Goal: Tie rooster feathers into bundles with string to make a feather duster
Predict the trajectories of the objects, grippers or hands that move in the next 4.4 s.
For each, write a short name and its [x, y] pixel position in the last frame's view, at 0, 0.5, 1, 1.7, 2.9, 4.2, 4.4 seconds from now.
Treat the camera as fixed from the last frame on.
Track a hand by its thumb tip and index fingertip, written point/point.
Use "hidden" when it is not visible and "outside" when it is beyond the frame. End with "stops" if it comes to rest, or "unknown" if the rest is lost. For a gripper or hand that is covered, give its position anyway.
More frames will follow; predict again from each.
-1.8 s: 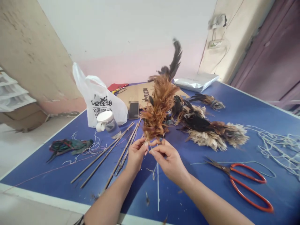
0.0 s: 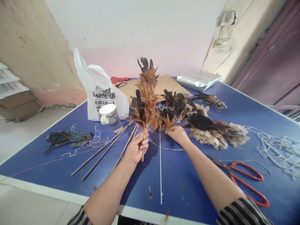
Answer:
brown and black feather duster on a stick: [147, 100] [147, 99] [147, 98] [146, 97] [159, 98] [160, 91] [168, 92]
white binding string: [166, 149] [169, 150] [169, 149] [168, 149] [160, 148] [159, 145] [156, 149]
small tuft of brown feathers: [167, 125] [170, 126] [183, 123] [173, 134] [159, 127] hidden hidden
left hand: [146, 137]/[146, 132] [145, 137]/[146, 131] [145, 137]/[146, 131] [144, 137]/[145, 131] [151, 139]/[153, 137] [148, 136]/[149, 134] [149, 138]/[150, 134]
right hand: [168, 132]/[169, 134] [175, 129]/[176, 131] [189, 124]/[190, 126] [183, 132]/[183, 132] [155, 134]/[155, 135] [160, 133]/[158, 136] [153, 139]/[149, 142]

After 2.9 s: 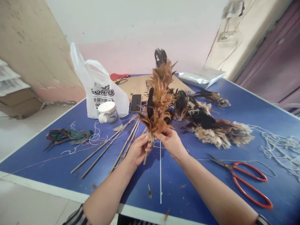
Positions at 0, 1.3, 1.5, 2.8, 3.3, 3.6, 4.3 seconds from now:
brown and black feather duster on a stick: [160, 95] [161, 88] [169, 89] [181, 80] [219, 103] [178, 87] [166, 98]
white binding string: [160, 148] [159, 144] [155, 149] [122, 188] [124, 194] hidden hidden
left hand: [151, 138]/[153, 135] [147, 135]/[149, 132] [149, 136]/[150, 133] [154, 147]/[156, 149] [166, 160]/[164, 160] [154, 144]/[154, 149] [156, 140]/[159, 140]
right hand: [155, 133]/[155, 133] [160, 132]/[158, 135] [152, 138]/[148, 142] [166, 139]/[164, 138] unknown

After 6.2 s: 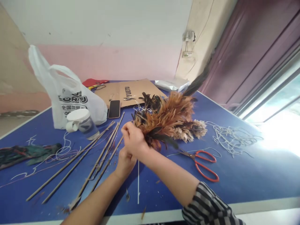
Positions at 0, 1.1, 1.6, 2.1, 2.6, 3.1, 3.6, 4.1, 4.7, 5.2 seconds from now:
brown and black feather duster on a stick: hidden [172, 107] [144, 101] [143, 102] [145, 102] [147, 104] [158, 107] [162, 116] [159, 112] [166, 109]
white binding string: hidden hidden hidden [140, 158] [136, 154] [135, 155] [132, 154] hidden hidden hidden

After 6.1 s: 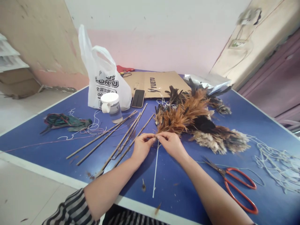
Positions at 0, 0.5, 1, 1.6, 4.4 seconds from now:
brown and black feather duster on a stick: [187, 111] [179, 105] [180, 105] [180, 103] [197, 115]
left hand: [157, 138]/[156, 137] [156, 137]/[155, 136] [155, 136]/[154, 137] [153, 134]/[150, 134] [161, 143]/[161, 145]

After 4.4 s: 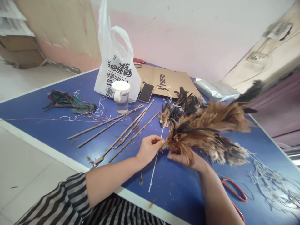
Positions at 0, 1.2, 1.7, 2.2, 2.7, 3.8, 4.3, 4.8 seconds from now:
brown and black feather duster on a stick: [211, 122] [206, 114] [206, 112] [201, 109] [201, 110] [199, 94] [205, 98] [220, 122]
left hand: [166, 141]/[166, 144] [164, 141]/[166, 140] [163, 139]/[163, 139] [162, 137]/[162, 138] [162, 137]/[162, 138] [161, 133]/[159, 131] [163, 136]/[164, 131] [165, 143]/[173, 139]
right hand: [168, 159]/[167, 159] [168, 142]/[164, 137] [168, 143]/[166, 141] [167, 144]/[165, 142] [165, 143]/[165, 139] [170, 139]/[170, 140] [166, 143]/[167, 148] [166, 141]/[169, 150]

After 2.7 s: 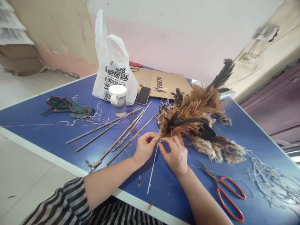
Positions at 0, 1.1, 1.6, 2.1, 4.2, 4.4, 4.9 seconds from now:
brown and black feather duster on a stick: [195, 110] [192, 95] [197, 99] [213, 121] [214, 119] [209, 110] [208, 105]
left hand: [159, 138]/[159, 139] [158, 134]/[156, 132] [159, 137]/[161, 132] [162, 143]/[169, 139] [163, 141]/[162, 143] [160, 137]/[158, 138] [161, 139]/[162, 137]
right hand: [162, 143]/[162, 140] [166, 139]/[166, 140] [162, 144]/[164, 149] [162, 142]/[165, 151] unknown

